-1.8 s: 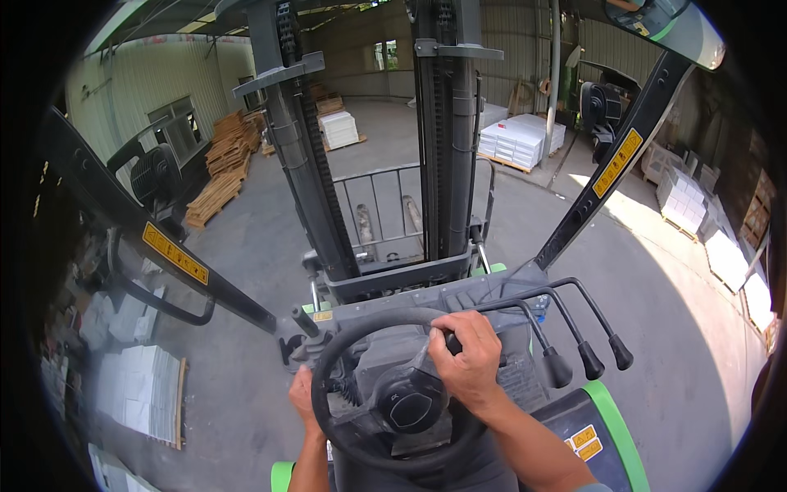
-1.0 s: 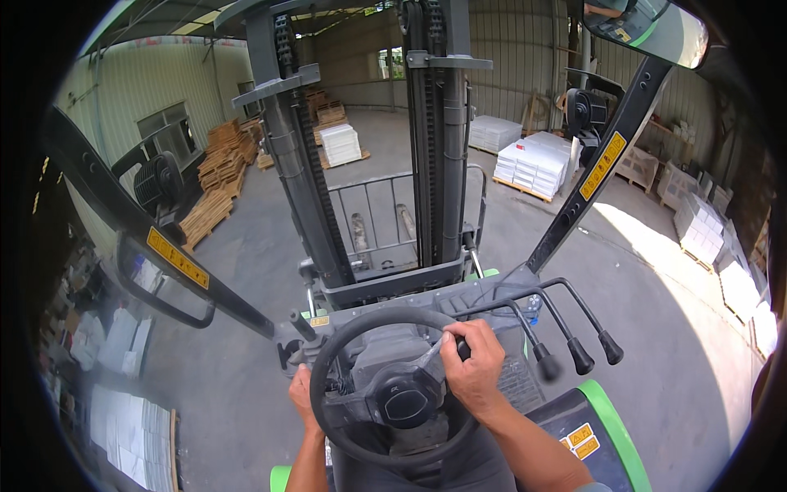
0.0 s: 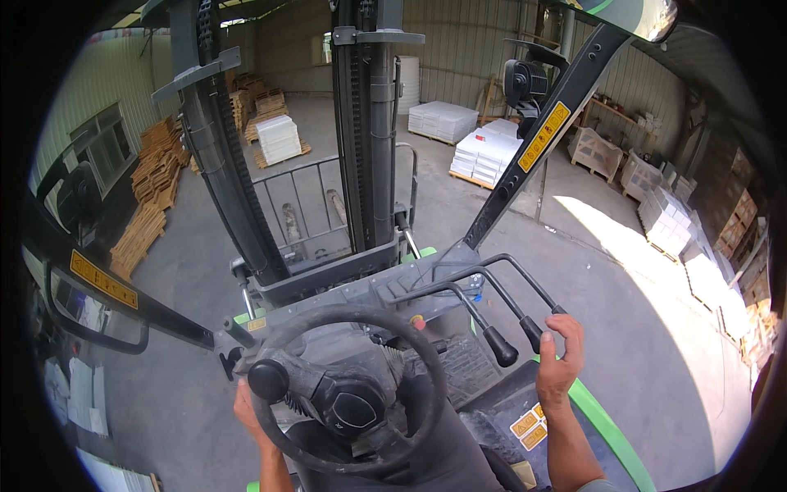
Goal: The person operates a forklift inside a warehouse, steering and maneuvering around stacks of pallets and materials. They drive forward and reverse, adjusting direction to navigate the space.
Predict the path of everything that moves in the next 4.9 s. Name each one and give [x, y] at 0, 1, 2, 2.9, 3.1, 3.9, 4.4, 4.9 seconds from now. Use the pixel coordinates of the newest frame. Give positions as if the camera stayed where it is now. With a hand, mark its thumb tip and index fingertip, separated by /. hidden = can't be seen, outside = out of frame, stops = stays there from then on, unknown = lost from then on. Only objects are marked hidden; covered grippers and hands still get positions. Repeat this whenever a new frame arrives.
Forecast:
medium black hydraulic lever: [529, 325] [529, 325] [529, 325] [532, 337] [531, 286] [525, 339] stops
long black hydraulic lever: [559, 314] [562, 274] [561, 367] [570, 326] stops
left hand: [251, 379]/[263, 384] [248, 380]/[262, 398] stops
right hand: [547, 336]/[551, 324] [573, 263]/[574, 263] [569, 372]/[566, 374] [539, 348]/[551, 330] [537, 285]/[550, 270] [358, 490]/[341, 469] [310, 342]/[317, 342] [280, 472]/[283, 469]

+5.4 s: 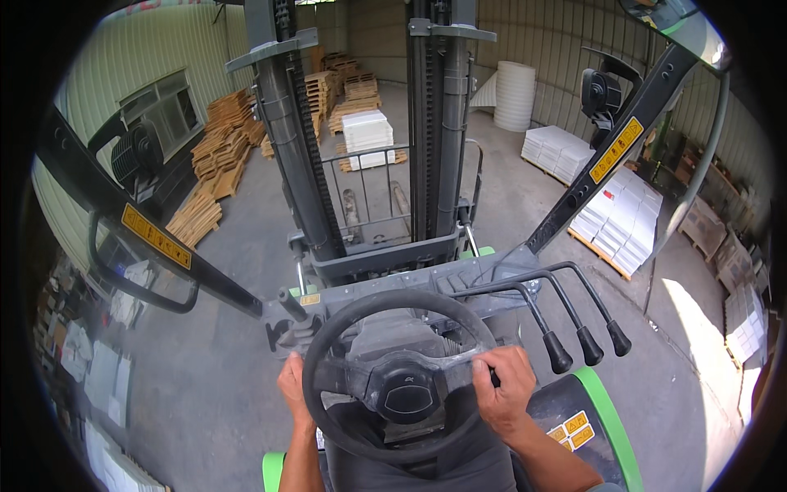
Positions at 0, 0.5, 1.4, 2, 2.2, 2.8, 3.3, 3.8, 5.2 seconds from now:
left hand: [292, 353]/[303, 374] [294, 356]/[303, 375] [289, 358]/[301, 375] [291, 360]/[305, 377] [292, 360]/[305, 379] [295, 373]/[309, 388] [298, 346]/[310, 363] [299, 370]/[311, 383] [298, 379]/[309, 395]
right hand: [475, 362]/[480, 361] [400, 475]/[402, 468] [471, 359]/[472, 354] [583, 371]/[589, 359] [571, 361]/[579, 344] [539, 343]/[539, 337] [555, 351]/[558, 342] [538, 349]/[543, 340] [545, 341]/[545, 334]

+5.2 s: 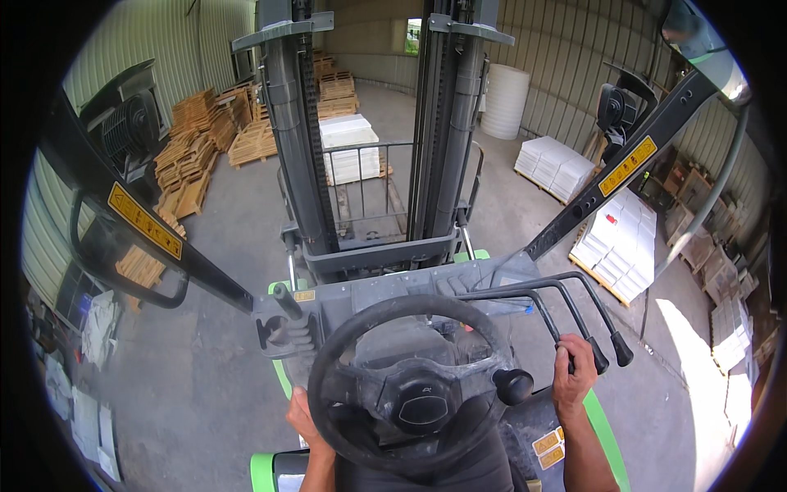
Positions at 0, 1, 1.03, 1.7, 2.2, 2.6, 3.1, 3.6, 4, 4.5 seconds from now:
medium black hydraulic lever: [593, 344] [589, 345] [590, 344] [591, 282] [593, 344] stops
left hand: [299, 389]/[310, 405] [295, 388]/[309, 404] [296, 388]/[309, 404] [295, 379]/[308, 396] [295, 352]/[306, 374] [293, 356]/[305, 377] [291, 358]/[304, 375] [292, 360]/[304, 378] stops
right hand: [564, 349]/[565, 342] [592, 354]/[597, 344] [594, 349]/[598, 340] [599, 282]/[603, 272] [539, 382]/[555, 355] [369, 328]/[379, 315] [482, 429]/[489, 422] [476, 343]/[485, 339] [463, 324]/[473, 321] [335, 358]/[344, 352]

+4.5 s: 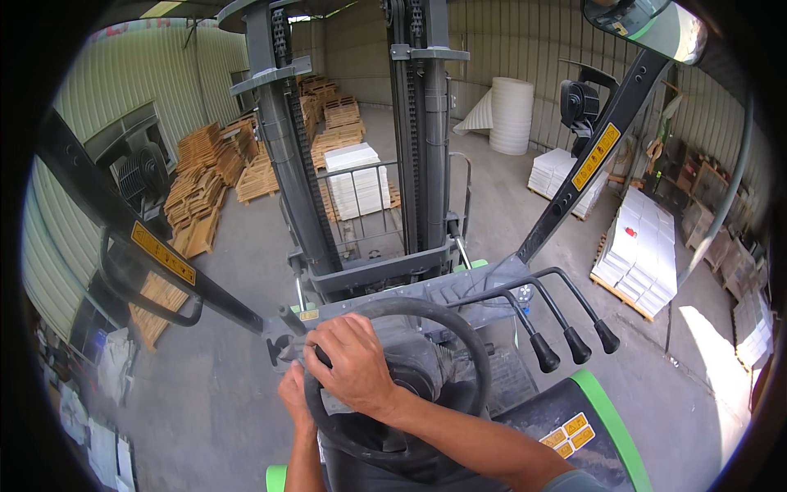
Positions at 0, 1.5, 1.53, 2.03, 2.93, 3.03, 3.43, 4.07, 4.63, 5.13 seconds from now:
medium black hydraulic lever: [572, 336] [572, 336] [572, 336] [572, 336] [561, 360] [561, 361] [561, 362] [559, 365] [559, 365] [571, 342]
left hand: [296, 363]/[305, 378] [290, 370]/[303, 384] [290, 370]/[303, 384] [293, 371]/[306, 385] [292, 375]/[307, 392] [291, 376]/[306, 393] [291, 379]/[307, 391] stops
right hand: [313, 345]/[317, 340] [398, 470]/[403, 467] [398, 470]/[403, 467] [409, 468]/[414, 464] [558, 364]/[563, 359] [557, 367]/[562, 362] [558, 370]/[562, 365] [558, 372]/[562, 366] [558, 371]/[562, 365] [506, 403]/[517, 383]

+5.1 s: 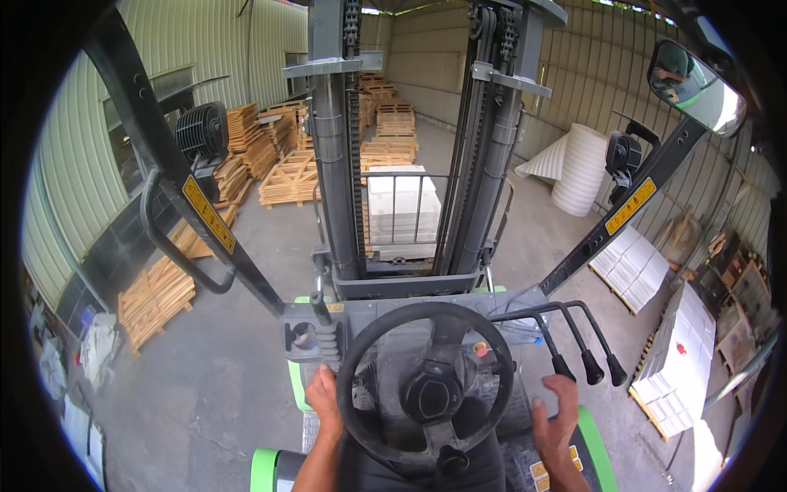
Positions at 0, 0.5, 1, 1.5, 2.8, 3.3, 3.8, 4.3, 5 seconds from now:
black steering wheel: [427, 386] [431, 386] [422, 375] [428, 380] outside hidden hidden hidden hidden
left hand: [323, 366]/[334, 380] [325, 365]/[335, 379] [332, 374]/[344, 383] [336, 372]/[346, 382] outside unknown
right hand: [536, 403]/[550, 384] [427, 460]/[433, 457] [445, 443]/[454, 441] [444, 439]/[453, 441] unknown

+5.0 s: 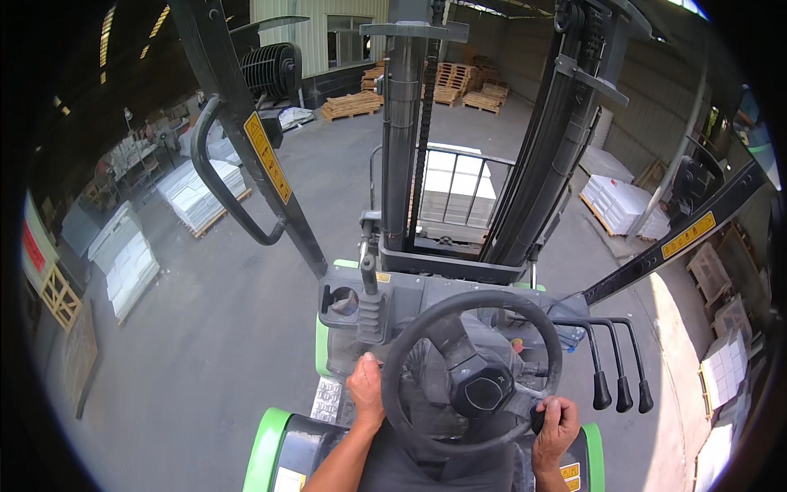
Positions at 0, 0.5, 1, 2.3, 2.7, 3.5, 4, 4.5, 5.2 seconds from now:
black steering wheel: [475, 376] [395, 444] outside hidden hidden hidden hidden hidden hidden
left hand: [368, 355]/[379, 366] [295, 413]/[302, 420] outside unknown
right hand: [554, 401]/[548, 406] [469, 472]/[475, 466] outside unknown

